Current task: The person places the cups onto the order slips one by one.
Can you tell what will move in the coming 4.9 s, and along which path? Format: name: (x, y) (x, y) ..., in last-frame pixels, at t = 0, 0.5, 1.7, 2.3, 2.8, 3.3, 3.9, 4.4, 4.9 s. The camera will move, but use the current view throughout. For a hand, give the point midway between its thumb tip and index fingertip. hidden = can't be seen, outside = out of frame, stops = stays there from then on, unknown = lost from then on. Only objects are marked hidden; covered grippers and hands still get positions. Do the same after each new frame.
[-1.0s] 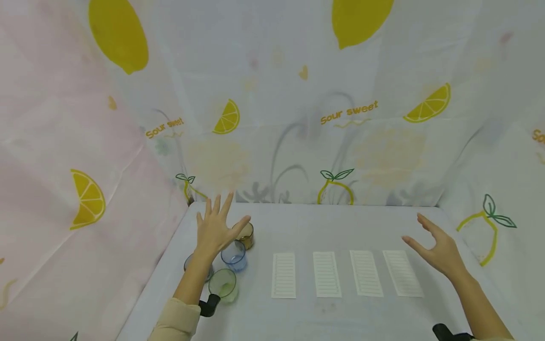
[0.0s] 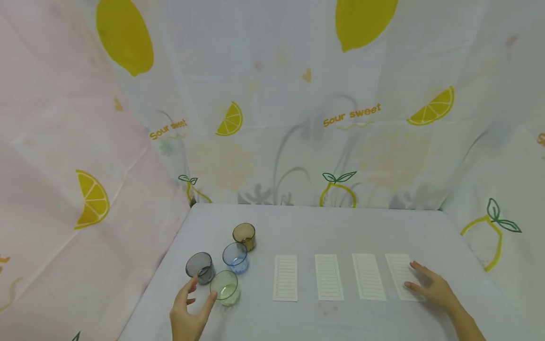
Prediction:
green glass cup: (226, 287) (226, 287) (226, 287) (225, 287) (225, 287) (229, 286) (254, 278) (279, 274) (308, 269)
left hand: (199, 285) (197, 295) (210, 289) (215, 282) (220, 286) (227, 286) (252, 279) (276, 275) (305, 270)

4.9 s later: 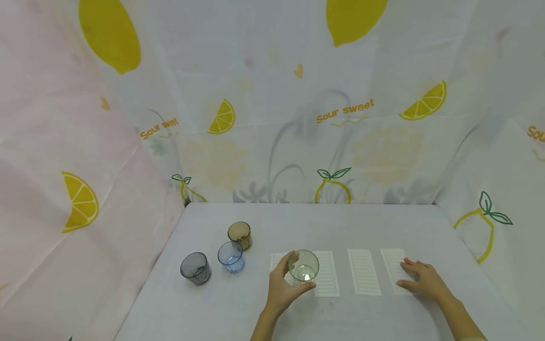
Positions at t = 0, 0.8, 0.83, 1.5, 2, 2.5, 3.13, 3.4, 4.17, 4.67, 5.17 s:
green glass cup: (303, 267) (344, 261) (346, 261) (372, 253) (382, 254) (389, 253) (395, 258) (398, 263) stops
left hand: (301, 268) (343, 263) (344, 263) (371, 255) (382, 255) (387, 255) (392, 260) (393, 264) (394, 264) (387, 265) (389, 269)

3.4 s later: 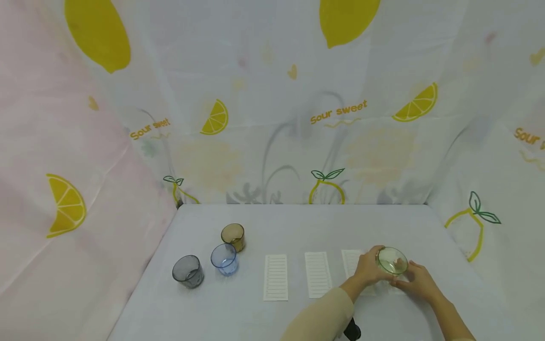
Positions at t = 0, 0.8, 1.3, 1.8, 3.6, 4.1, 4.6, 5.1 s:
left hand: (387, 263) (387, 263) (381, 265) (383, 269) (382, 274) stops

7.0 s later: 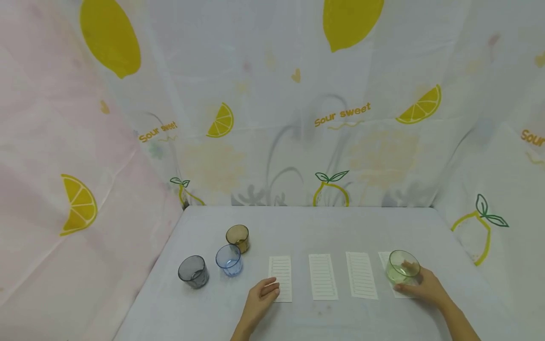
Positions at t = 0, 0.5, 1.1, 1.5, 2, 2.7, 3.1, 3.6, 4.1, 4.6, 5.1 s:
left hand: (272, 285) (233, 277) (206, 280) (198, 281) (186, 278) stops
right hand: (397, 276) (397, 276) (401, 277) (408, 268) (400, 260) (369, 262) (358, 267) (358, 272) (361, 278) stops

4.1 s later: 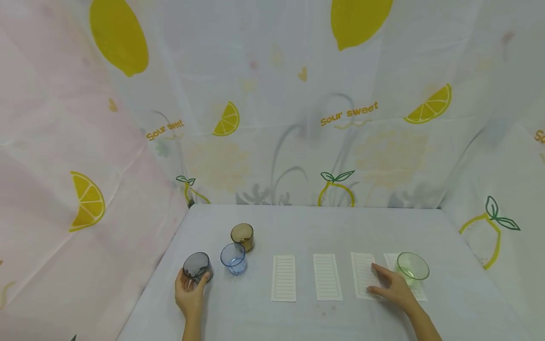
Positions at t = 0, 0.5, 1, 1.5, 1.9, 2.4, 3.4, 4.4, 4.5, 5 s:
gray glass cup: (198, 267) (198, 267) (198, 267) (198, 267) (198, 267) (198, 267) (198, 267) (201, 265) (204, 263) (204, 257)
left hand: (187, 273) (188, 273) (188, 273) (189, 273) (188, 273) (189, 274) (189, 273) (193, 269) (195, 267) (197, 260)

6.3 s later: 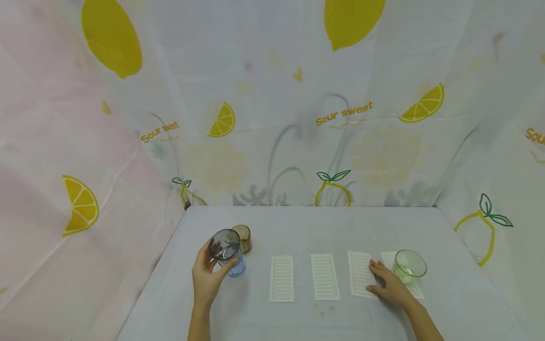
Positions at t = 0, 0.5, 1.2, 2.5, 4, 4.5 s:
gray glass cup: (226, 246) (241, 247) (273, 248) (327, 250) (364, 258) (373, 260)
left hand: (219, 250) (236, 250) (266, 250) (321, 251) (359, 260) (368, 261)

